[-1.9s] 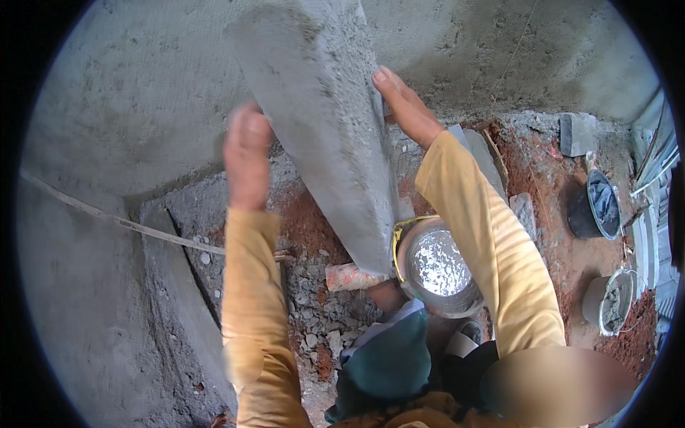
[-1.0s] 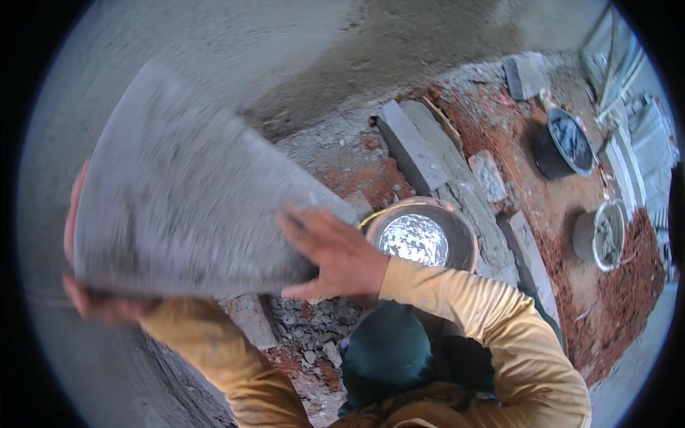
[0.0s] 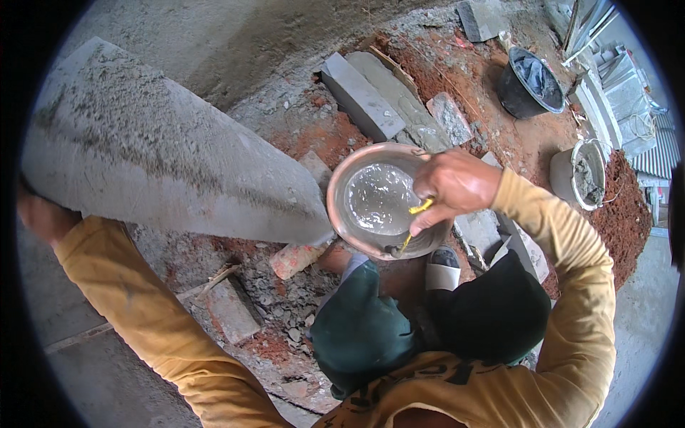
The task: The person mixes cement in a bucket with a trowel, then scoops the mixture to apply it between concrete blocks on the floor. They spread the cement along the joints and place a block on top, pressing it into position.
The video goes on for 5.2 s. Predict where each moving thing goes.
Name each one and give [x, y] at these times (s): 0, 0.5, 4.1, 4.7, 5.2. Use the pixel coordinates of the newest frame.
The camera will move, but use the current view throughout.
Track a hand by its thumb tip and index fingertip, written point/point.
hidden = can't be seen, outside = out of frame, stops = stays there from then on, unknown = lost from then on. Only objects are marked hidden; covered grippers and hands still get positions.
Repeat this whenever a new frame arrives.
long gray concrete block: [177, 166] [199, 157] [195, 170] [151, 168] [154, 173]
orange bucket with yellow handle: [387, 201] [411, 187] stops
trowel with wooden handle: hidden hidden [435, 221] [137, 171] [197, 201]
right hand: [420, 230]/[438, 193] [430, 196]/[449, 181] [459, 244]/[457, 245] [190, 226]/[182, 182] [242, 250]/[235, 218]

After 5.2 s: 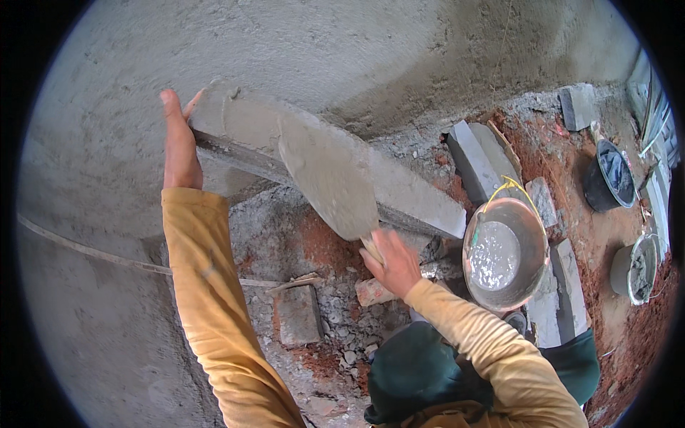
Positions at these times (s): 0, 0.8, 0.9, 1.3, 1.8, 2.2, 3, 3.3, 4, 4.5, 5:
long gray concrete block: [321, 163] [332, 175] [333, 177] [330, 178] [324, 173] [324, 178] [328, 181] [328, 183] [323, 185] [321, 179] [321, 173]
trowel with wooden handle: [342, 203] [529, 261] [512, 254] [500, 280] [397, 238] [417, 254] [518, 273] [491, 278] [392, 223] [416, 182] [440, 250]
left hand: [163, 90]/[201, 95] [153, 96]/[169, 105] [151, 98]/[168, 105] [151, 102]/[161, 110] [153, 98]/[167, 110] [152, 98]/[162, 109] [153, 104]/[160, 115] [146, 116]/[154, 127] [146, 129]/[157, 140] [150, 120]/[163, 134] [154, 116]/[173, 125]
right hand: [367, 259]/[374, 230] [530, 292]/[534, 285] [515, 280]/[520, 277] [507, 305]/[501, 307] [412, 289]/[420, 267] [416, 293]/[425, 280] [517, 299]/[520, 298] [496, 297]/[491, 302] [399, 283]/[412, 257] [423, 237]/[434, 222] [460, 278]/[433, 285]

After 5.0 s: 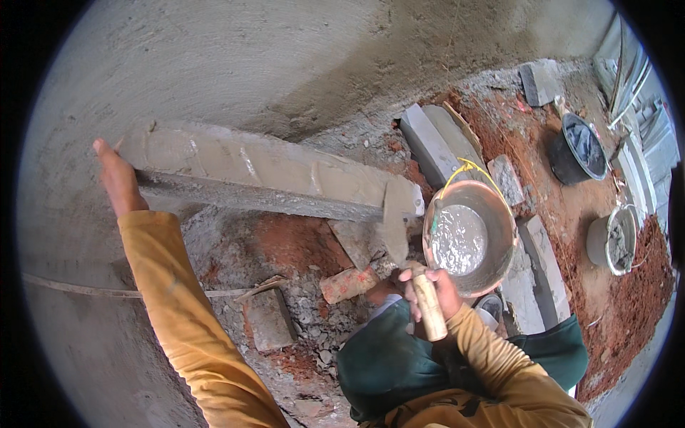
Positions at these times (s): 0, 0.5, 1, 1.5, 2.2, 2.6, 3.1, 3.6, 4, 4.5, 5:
long gray concrete block: [268, 173] [270, 171] [283, 172] [260, 158] [266, 153] [257, 161] [253, 159] [253, 160] [251, 165] [257, 164] [275, 160]
trowel with wooden handle: [400, 241] [359, 250] [457, 255] [418, 183] [250, 157] [278, 165] [307, 162] [280, 177] [275, 200] [240, 171] [291, 221]
left hand: [96, 140]/[118, 144] [96, 137]/[117, 138] [95, 117]/[106, 131] [90, 110]/[132, 95] [86, 102]/[127, 96] [89, 110]/[108, 114] [86, 119]/[116, 113] [84, 118]/[127, 106] [84, 125]/[132, 111] [83, 121]/[120, 111] [80, 131]/[124, 111]
right hand: [425, 268]/[398, 278] [403, 285]/[394, 281] [468, 272]/[475, 270] [469, 237]/[449, 227] [289, 234]/[300, 201] [295, 252]/[300, 210] [330, 231]/[335, 212] [313, 267]/[320, 229] [314, 291]/[311, 245] [243, 260]/[257, 221] [329, 267]/[328, 230]

